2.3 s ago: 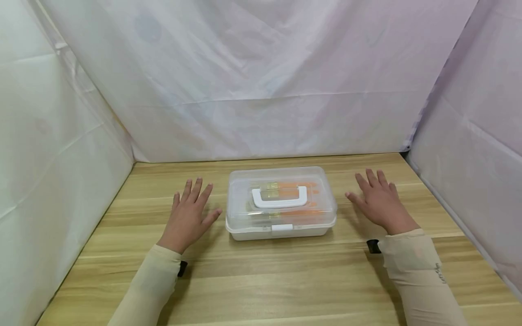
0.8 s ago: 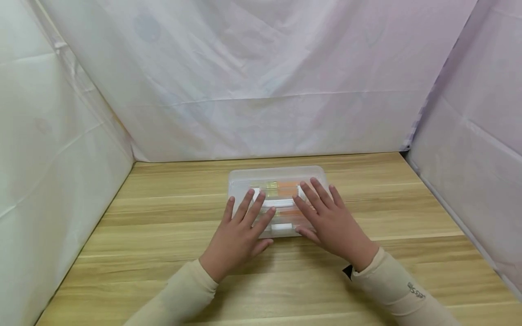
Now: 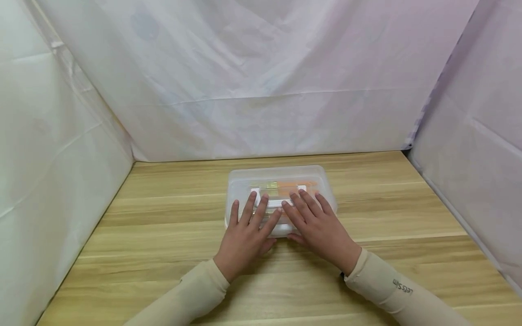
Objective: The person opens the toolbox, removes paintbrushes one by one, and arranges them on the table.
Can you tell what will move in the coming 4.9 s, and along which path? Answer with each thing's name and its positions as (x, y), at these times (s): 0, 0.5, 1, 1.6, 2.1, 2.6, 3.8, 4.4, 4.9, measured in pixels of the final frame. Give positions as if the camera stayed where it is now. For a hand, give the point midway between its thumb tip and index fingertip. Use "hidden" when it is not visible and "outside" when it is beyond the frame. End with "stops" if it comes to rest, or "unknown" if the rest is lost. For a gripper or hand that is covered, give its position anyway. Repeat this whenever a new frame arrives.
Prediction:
left hand: (277, 227) (274, 221) (276, 220) (274, 221) (274, 219) (273, 218) (272, 219) (262, 223) (260, 225)
right hand: (289, 222) (289, 222) (290, 220) (290, 219) (290, 218) (290, 218) (292, 221) (302, 213) (310, 212)

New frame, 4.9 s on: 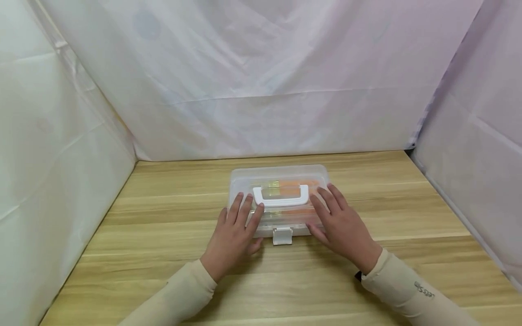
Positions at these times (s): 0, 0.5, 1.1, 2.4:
left hand: (262, 224) (265, 219) (259, 207) (239, 207)
right hand: (312, 211) (311, 210) (315, 204) (325, 179)

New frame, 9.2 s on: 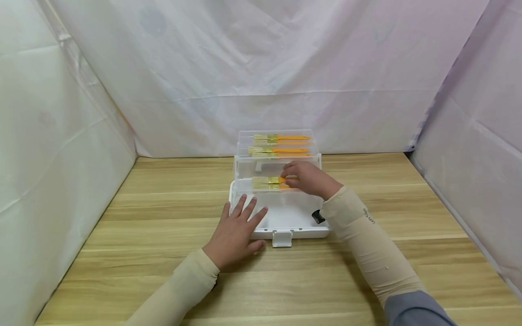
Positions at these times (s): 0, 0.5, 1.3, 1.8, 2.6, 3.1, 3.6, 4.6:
orange-handled paintbrush: (283, 180) (283, 180) (284, 176) (295, 168) (340, 163) (352, 166) (347, 168) (345, 170)
right hand: (284, 182) (283, 182) (286, 180) (299, 172) (344, 165) (356, 167) (352, 169) (350, 165)

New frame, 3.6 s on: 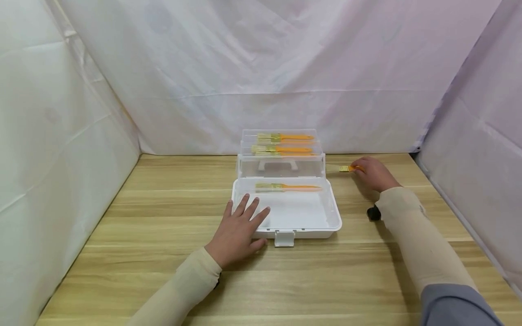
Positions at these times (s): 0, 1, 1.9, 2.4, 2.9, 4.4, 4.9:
orange-handled paintbrush: (288, 187) (288, 187) (288, 187) (288, 187) (288, 187) (289, 178) (303, 170)
right hand: (356, 169) (354, 165) (306, 174) (293, 182) (290, 186) (289, 182) (304, 175)

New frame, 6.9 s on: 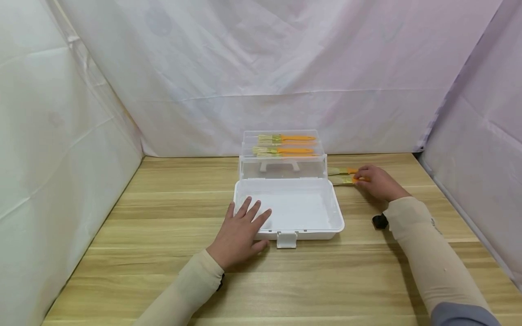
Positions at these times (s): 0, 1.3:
right hand: (358, 183) (351, 164)

